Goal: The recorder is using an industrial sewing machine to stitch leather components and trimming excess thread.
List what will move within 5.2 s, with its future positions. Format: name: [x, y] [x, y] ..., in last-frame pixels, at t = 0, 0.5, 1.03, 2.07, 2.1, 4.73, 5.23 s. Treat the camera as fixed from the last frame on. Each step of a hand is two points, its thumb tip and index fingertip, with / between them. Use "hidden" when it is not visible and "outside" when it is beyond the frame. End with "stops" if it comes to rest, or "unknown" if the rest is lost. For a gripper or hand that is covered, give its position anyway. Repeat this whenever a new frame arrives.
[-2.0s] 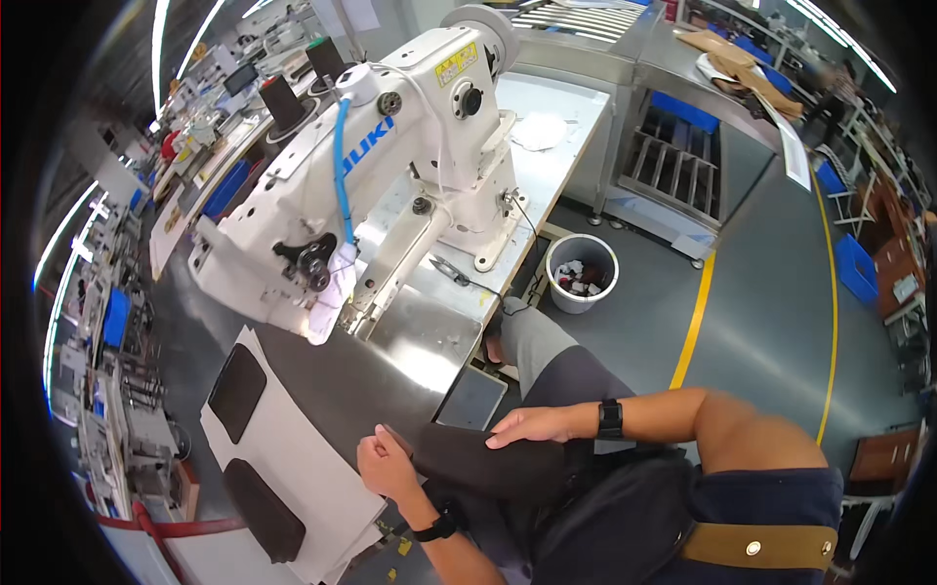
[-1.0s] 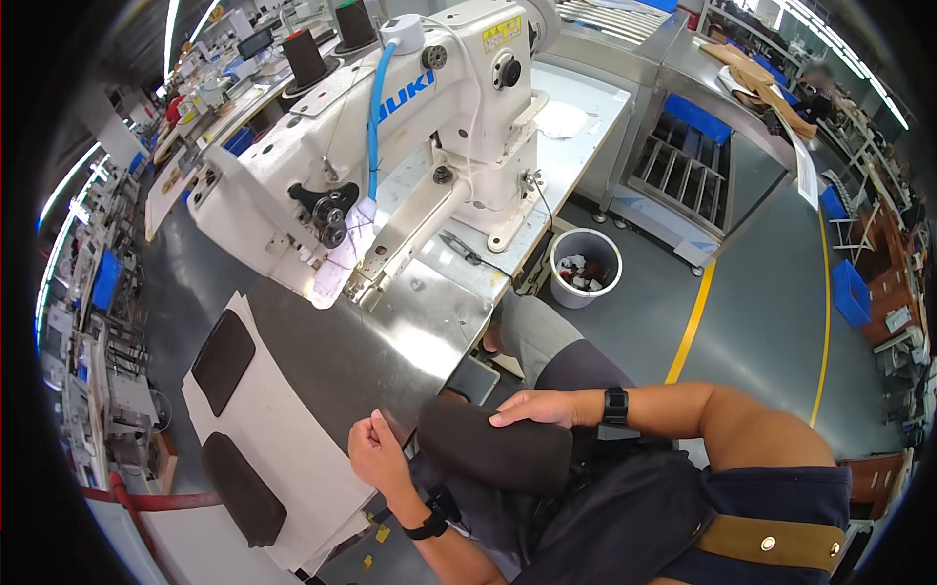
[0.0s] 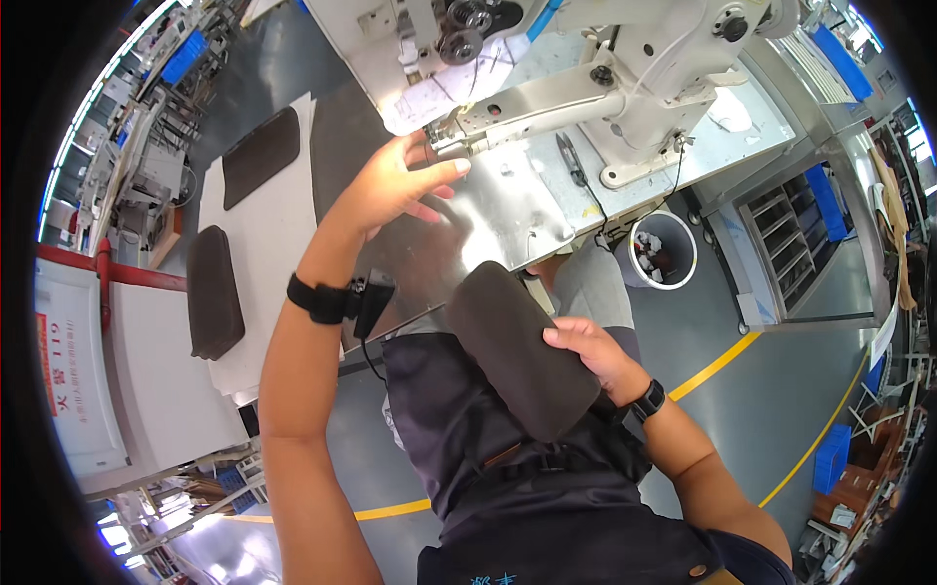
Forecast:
dark brown leather panel: [521, 351] [463, 243] [441, 233] [426, 230] [426, 228] [412, 233] [415, 228]
left hand: [464, 160]/[438, 146] [383, 120]/[369, 145] [395, 132]/[397, 129] [414, 134]/[419, 117] [413, 132]/[419, 114] [406, 121]/[420, 113] [406, 120]/[419, 110]
right hand: [547, 333]/[527, 339] [478, 207]/[462, 225] [455, 185]/[437, 201] stops

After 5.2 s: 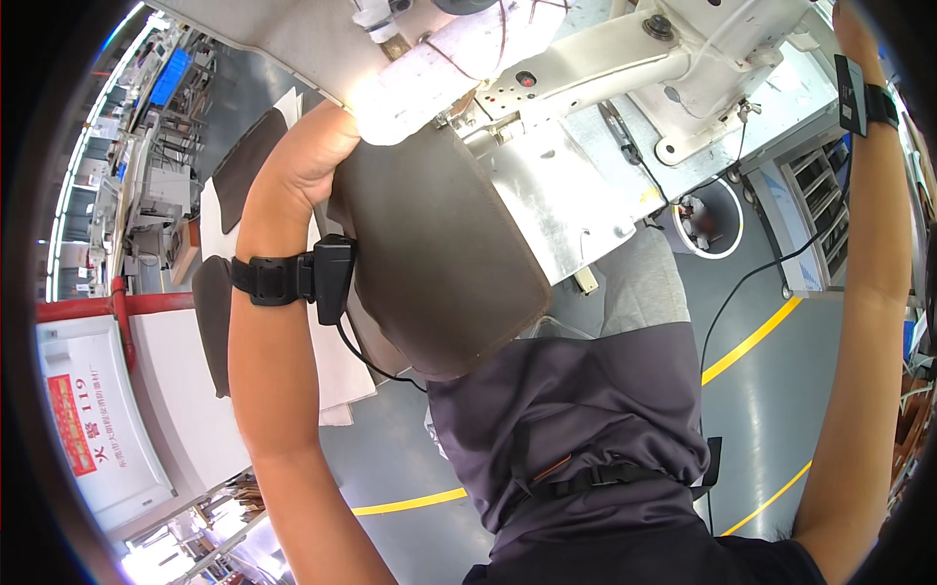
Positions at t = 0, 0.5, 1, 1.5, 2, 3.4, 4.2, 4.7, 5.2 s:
dark brown leather panel: [436, 241] [443, 239] [438, 252] [432, 252] [430, 236] [455, 227] [434, 176] [442, 154] [438, 143]
left hand: [402, 106]/[419, 89] [397, 111]/[417, 107] [376, 130]/[386, 105] [382, 116]/[389, 98] [373, 108]/[385, 89] [449, 216]/[441, 160] [424, 199]/[436, 156] [401, 208]/[446, 164] [394, 197]/[445, 157]

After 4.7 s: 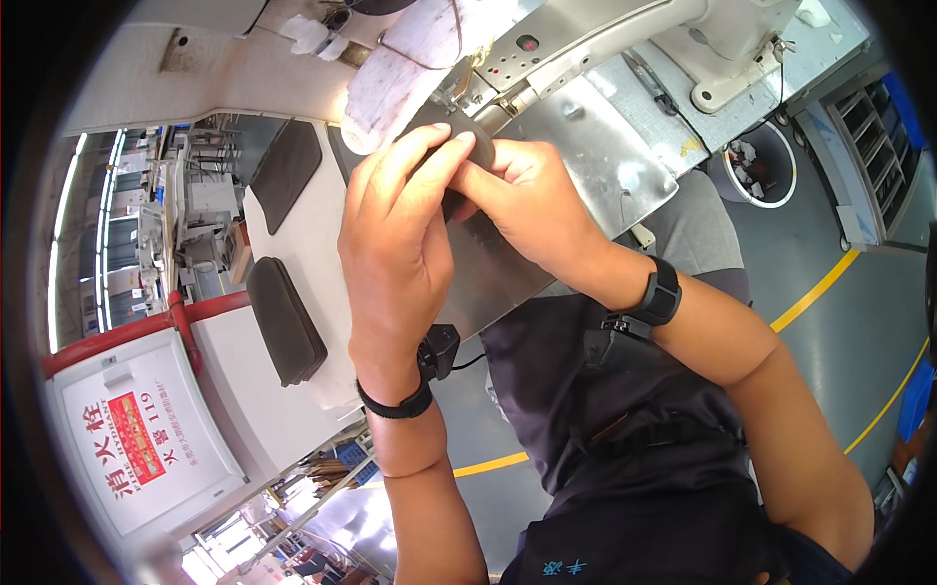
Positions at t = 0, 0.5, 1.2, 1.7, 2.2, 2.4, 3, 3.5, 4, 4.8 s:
dark brown leather panel: [457, 135] [451, 124] [448, 116] [451, 119] [462, 197] [472, 212] [503, 209] [483, 210] [433, 226] [433, 216]
left hand: [425, 193]/[461, 145] [416, 185]/[458, 138] [412, 182]/[449, 132] [417, 178]/[451, 128] [431, 180]/[452, 130] [435, 174]/[456, 128] [456, 173]/[460, 132] [400, 272]/[369, 255] [366, 299]/[335, 277] [359, 273]/[354, 252]
right hand: [449, 161]/[445, 193] [440, 149]/[435, 184] [437, 149]/[427, 181] [440, 150]/[441, 185] [451, 153]/[460, 193] [455, 149]/[463, 192] [473, 136]/[474, 161] [472, 141]/[486, 166] [482, 148]/[469, 161] [475, 139]/[465, 157]

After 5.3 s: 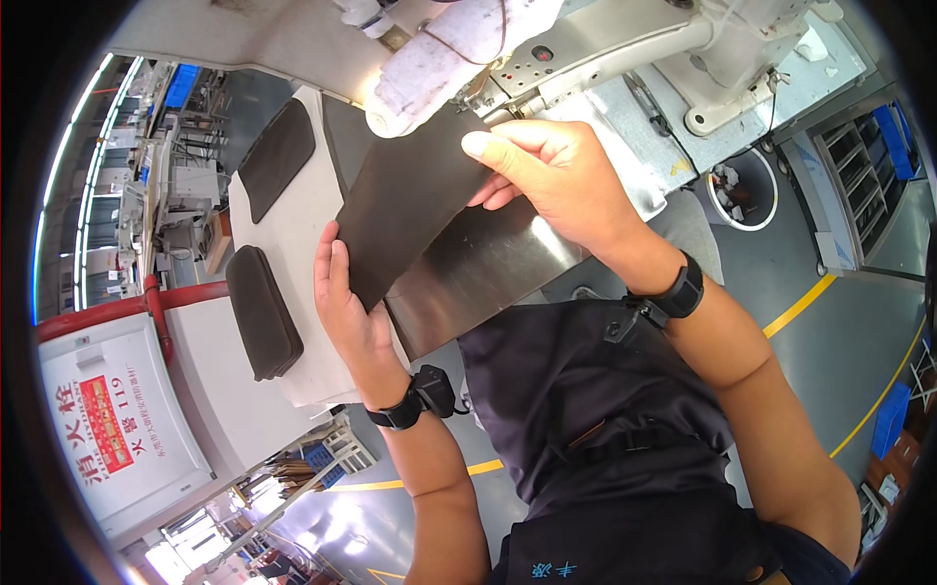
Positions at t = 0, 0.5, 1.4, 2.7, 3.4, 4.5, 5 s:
dark brown leather panel: [410, 202] [427, 195] [419, 195] [441, 214] [440, 211] [395, 235] [396, 234]
left hand: [335, 243]/[336, 223] [418, 151]/[393, 104] [438, 122]/[438, 94] [389, 235]/[419, 257] [399, 280]/[417, 267] [344, 302]/[338, 276] [330, 298]/[344, 292]
right hand: [475, 141]/[462, 160] [470, 152]/[461, 171] [459, 144]/[450, 183] [534, 162]/[513, 170] [465, 242]/[440, 227] [470, 221]/[458, 233] [472, 217]/[456, 228]

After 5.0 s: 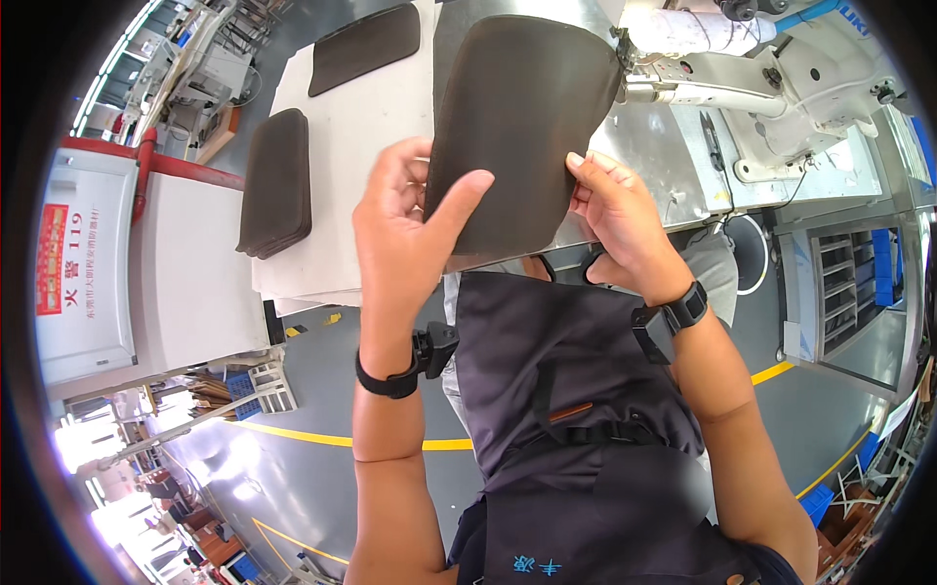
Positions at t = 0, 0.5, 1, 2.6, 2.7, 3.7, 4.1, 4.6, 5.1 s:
dark brown leather panel: [518, 132] [513, 139] [512, 139] [511, 161] [512, 160] [525, 148] [530, 145] [531, 135] [530, 112]
black thread snips: [712, 142] [712, 142] [712, 142] [712, 142] [712, 142] [702, 134] [709, 133] [539, 194] [475, 184]
left hand: [438, 151]/[446, 157] [436, 157]/[446, 173] [406, 164]/[433, 183] [421, 212]/[427, 200] [425, 212]/[431, 199] [422, 175]/[425, 173] [429, 173]/[426, 168] [429, 178]/[426, 172] [430, 181]/[425, 174]
right hand: [577, 154]/[553, 159] [573, 156]/[557, 166] [571, 154]/[553, 164] [577, 155]/[549, 162] [578, 155]/[549, 162] [711, 150]/[710, 131] [715, 138]/[711, 117] [529, 211]/[536, 173] [475, 197]/[487, 175]

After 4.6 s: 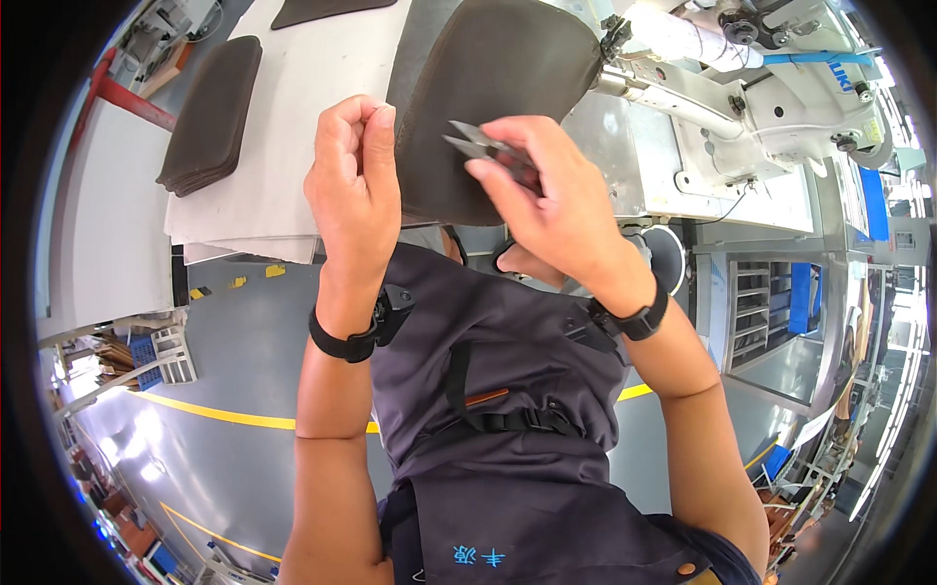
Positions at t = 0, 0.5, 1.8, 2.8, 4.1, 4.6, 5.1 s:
dark brown leather panel: [495, 99] [501, 77] [511, 123] stops
dark brown leather panel: [329, 9] [329, 9] [329, 9] [329, 9] outside [266, 97] [448, 194]
black thread snips: [495, 154] [431, 131] [619, 207] [651, 152] [650, 155] [660, 160] [660, 160]
left hand: [384, 117]/[381, 112] [384, 120]/[380, 113] [370, 183]/[358, 147] [226, 145]/[206, 131] outside/[364, 2] [135, 54]/[171, 42] [277, 200]/[310, 172]
right hand: [481, 169]/[497, 132] [429, 145]/[447, 124] [607, 204]/[595, 189] [644, 154]/[659, 134] [654, 159]/[655, 148] [483, 170]/[470, 147] [579, 225]/[518, 213]

